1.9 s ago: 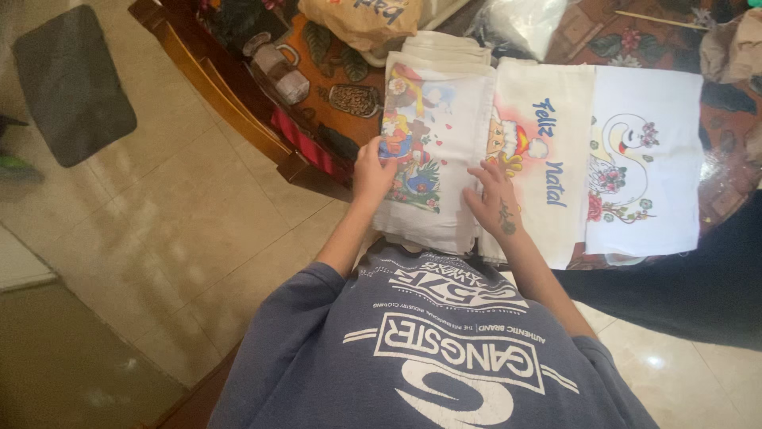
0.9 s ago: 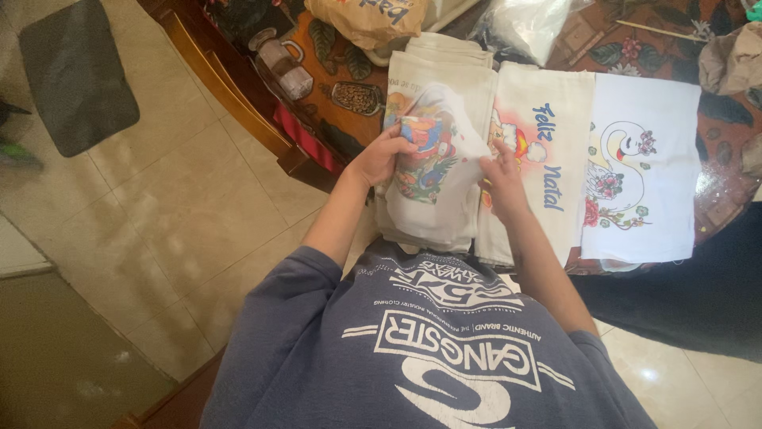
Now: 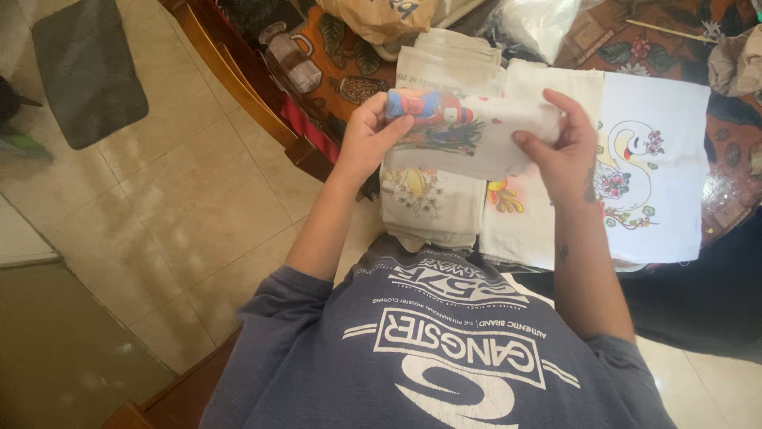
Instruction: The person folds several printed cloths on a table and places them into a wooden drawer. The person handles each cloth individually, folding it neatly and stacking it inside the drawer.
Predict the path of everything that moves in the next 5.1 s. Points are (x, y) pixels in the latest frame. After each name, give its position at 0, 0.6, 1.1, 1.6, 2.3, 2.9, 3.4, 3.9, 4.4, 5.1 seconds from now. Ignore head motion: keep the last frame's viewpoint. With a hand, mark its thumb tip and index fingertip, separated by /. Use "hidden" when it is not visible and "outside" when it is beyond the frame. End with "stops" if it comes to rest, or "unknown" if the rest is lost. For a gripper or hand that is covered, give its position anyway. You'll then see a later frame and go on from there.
white cloth with colorful parrot print: (469, 131) (472, 129) (473, 135) (465, 164) (458, 179) (470, 214) (451, 246) (420, 323) outside outside
left hand: (408, 120)/(414, 105) (409, 122)/(412, 104) (406, 126)/(408, 116) (417, 151)/(401, 91) (410, 161)/(390, 127) (421, 226)/(405, 190) (409, 271)/(386, 246) (393, 366)/(367, 344) outside outside
right hand: (517, 137)/(543, 93) (528, 132)/(555, 99) (532, 143)/(548, 129) (530, 129)/(528, 115) (521, 184)/(514, 152) (521, 212)/(502, 191) (496, 231)/(474, 215) (456, 294)/(426, 281) (451, 421)/(414, 405) outside

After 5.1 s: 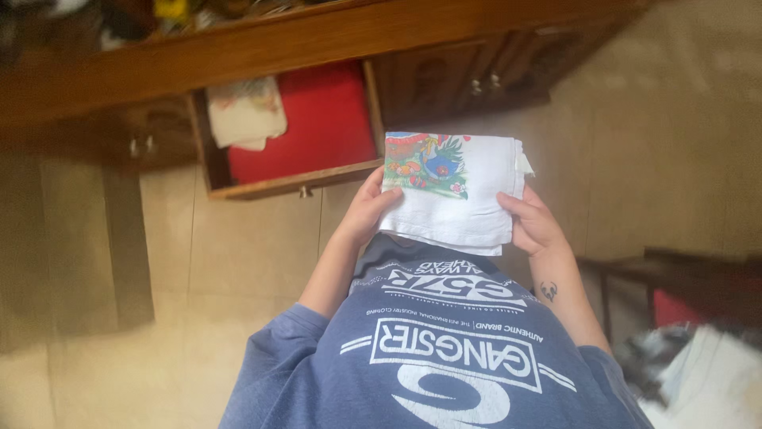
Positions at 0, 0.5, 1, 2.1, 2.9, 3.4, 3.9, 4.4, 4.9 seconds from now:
white cloth with colorful parrot print: (450, 191) (402, 184) (356, 183) (237, 149) (246, 133) (245, 118) stops
left hand: (400, 191)/(402, 164) (361, 209)/(350, 180) (337, 232)/(309, 202) (225, 176)/(221, 155) (230, 153)/(226, 141) (216, 132)/(209, 123) (240, 139)/(223, 119) (260, 147)/(239, 126) (257, 135)/(241, 117)
right hand: (502, 197)/(491, 174) (447, 173)/(432, 153) (393, 160)/(376, 149) (277, 137)/(276, 131) (284, 131)/(287, 125) (287, 115)/(287, 109) (275, 119)/(284, 93) (264, 144)/(254, 127) (256, 135)/(255, 108)

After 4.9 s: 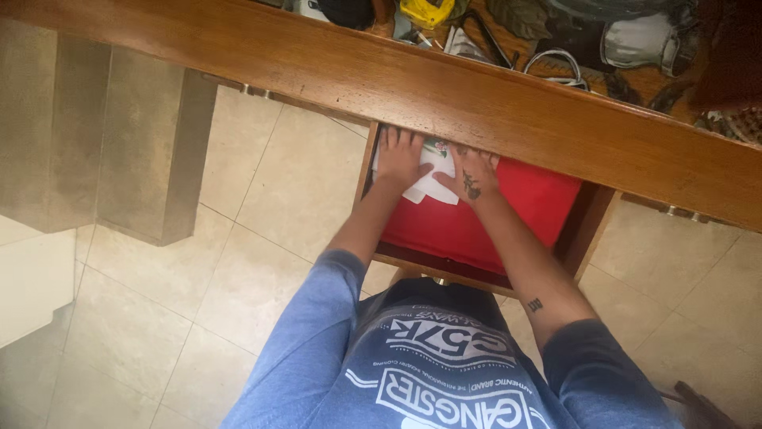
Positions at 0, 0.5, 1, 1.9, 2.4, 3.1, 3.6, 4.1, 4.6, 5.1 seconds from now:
left hand: (430, 170)/(419, 131) (424, 175)/(418, 127) (423, 183)/(423, 137) (411, 200)/(416, 158) (440, 237)/(447, 201) (560, 412)/(581, 383) outside outside outside outside
right hand: (433, 179)/(448, 137) (435, 184)/(441, 130) (428, 189)/(442, 144) (426, 219)/(433, 177) (462, 257)/(472, 220) (583, 421)/(605, 399) outside outside outside outside

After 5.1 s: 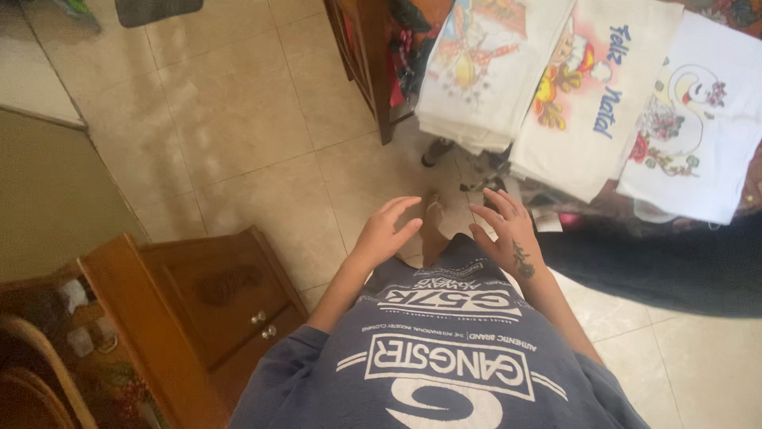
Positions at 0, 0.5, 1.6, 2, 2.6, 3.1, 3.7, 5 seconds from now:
cream cloth with orange print: (491, 57) (491, 57) (491, 57) (494, 54) (492, 55) (490, 59) (494, 53) outside
left hand: (419, 222)/(418, 199) (447, 131)/(446, 113) (448, 61)/(438, 37) (455, 66)/(442, 41) (456, 40)/(448, 35) (456, 42)/(451, 38) (460, 29)/(458, 34) outside
right hand: (474, 229)/(474, 208) (506, 133)/(508, 107) (512, 91)/(521, 73) (504, 93)/(528, 69) (514, 98)/(540, 85) (526, 92)/(533, 93) (532, 68)/(534, 61) outside

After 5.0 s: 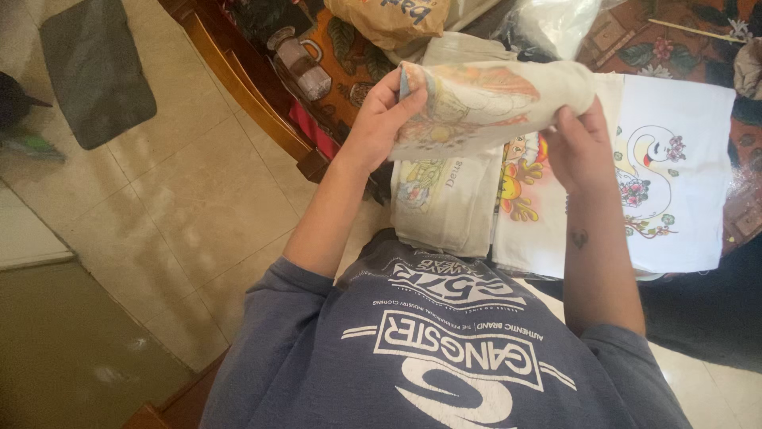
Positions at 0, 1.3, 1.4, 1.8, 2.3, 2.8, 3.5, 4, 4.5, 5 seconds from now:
cream cloth with orange print: (488, 107) (470, 149) (467, 162) (437, 186) (451, 207) (396, 260) outside outside outside outside
left hand: (421, 92)/(431, 79) (408, 145)/(411, 131) (409, 152)/(409, 137) (384, 170)/(386, 160) (388, 196)/(381, 181) (330, 279)/(327, 266) outside outside outside outside
right hand: (564, 112)/(566, 78) (533, 159)/(533, 139) (523, 171)/(529, 159) (490, 194)/(498, 182) (508, 186)/(512, 166) (425, 198)/(419, 180) (341, 383)/(326, 376) outside outside outside

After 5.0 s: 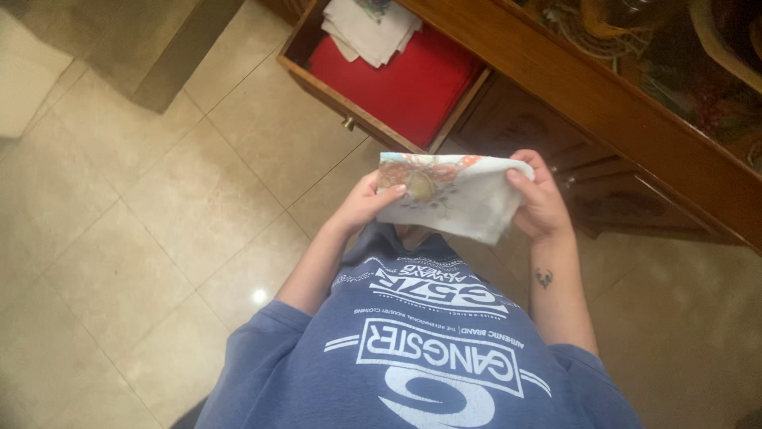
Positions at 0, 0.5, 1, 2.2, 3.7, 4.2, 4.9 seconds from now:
cream cloth with orange print: (452, 193) (424, 170) (381, 130) (368, 57) (374, 34) stops
left hand: (402, 189)/(409, 174) (360, 151)/(386, 144) (337, 129)/(345, 118) (331, 49)/(342, 27) (354, 26)/(363, 2) (369, 41)/(379, 19) (355, 63)/(363, 34)
right hand: (510, 172)/(514, 163) (493, 150)/(465, 141) (413, 143)/(409, 143) (393, 64)/(404, 56) (398, 53)/(431, 43) (355, 54)/(375, 27) (348, 70)/(368, 43)

